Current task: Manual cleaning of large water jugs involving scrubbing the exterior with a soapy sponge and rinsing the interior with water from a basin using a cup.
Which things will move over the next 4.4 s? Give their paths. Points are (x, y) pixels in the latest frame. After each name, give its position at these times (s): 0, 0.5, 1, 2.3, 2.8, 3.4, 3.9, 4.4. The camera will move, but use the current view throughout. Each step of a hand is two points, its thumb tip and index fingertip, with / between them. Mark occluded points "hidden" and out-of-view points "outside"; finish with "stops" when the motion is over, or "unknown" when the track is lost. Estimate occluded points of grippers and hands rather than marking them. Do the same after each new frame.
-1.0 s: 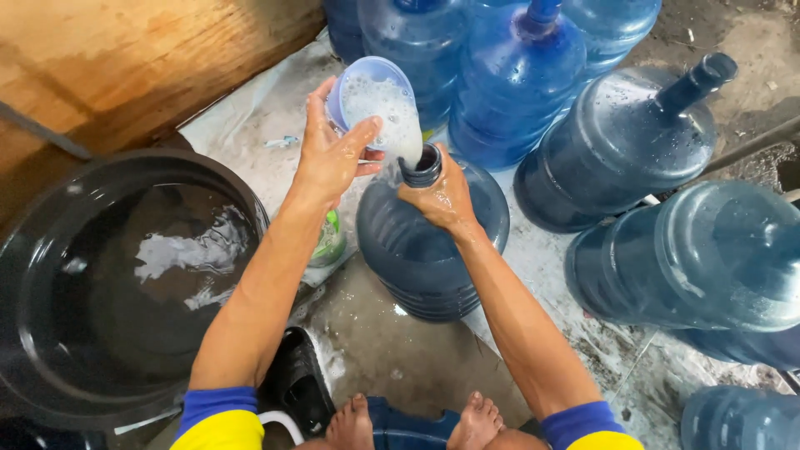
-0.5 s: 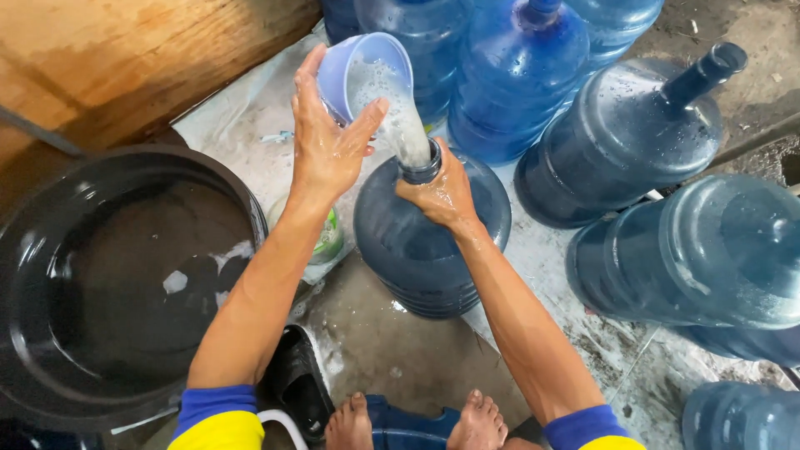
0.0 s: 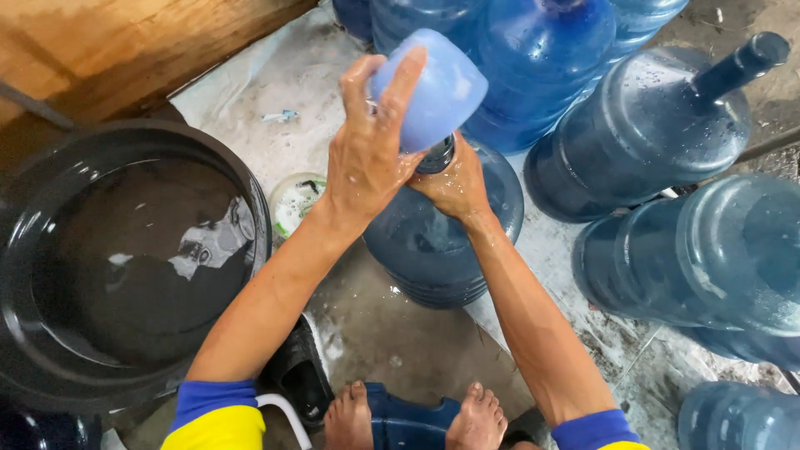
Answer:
light blue plastic cup: (429, 87) (317, 196) (315, 211) (389, 94) (395, 94) (458, 119) (321, 211) (316, 218)
large gray-blue water jug: (440, 225) (446, 206) (440, 198) (446, 216) (444, 218) (442, 220) (439, 205) (443, 202)
left hand: (429, 122)/(409, 58) (306, 200)/(296, 185) (316, 216)/(308, 215) (384, 79)/(360, 57) (396, 72)/(386, 53) (449, 144)/(416, 84) (309, 215)/(304, 196) (313, 222)/(304, 213)
right hand: (404, 171)/(424, 145) (440, 173)/(451, 149) (439, 172)/(457, 152) (423, 164)/(438, 134) (421, 172)/(441, 147) (409, 169)/(421, 135) (448, 168)/(464, 156) (457, 172)/(476, 155)

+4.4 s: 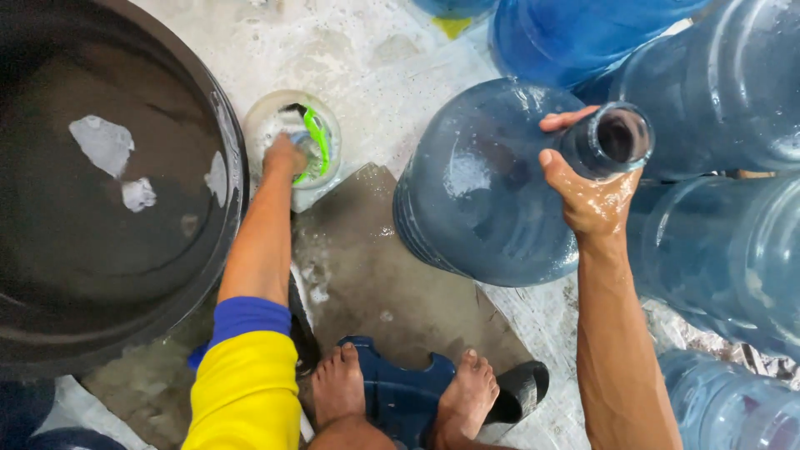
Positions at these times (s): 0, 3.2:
light blue plastic cup: (301, 145) (273, 172)
large gray-blue water jug: (502, 184) (488, 226)
left hand: (297, 150)/(286, 137) (299, 382)/(268, 379)
right hand: (535, 146)/(564, 123) (573, 200)/(562, 165)

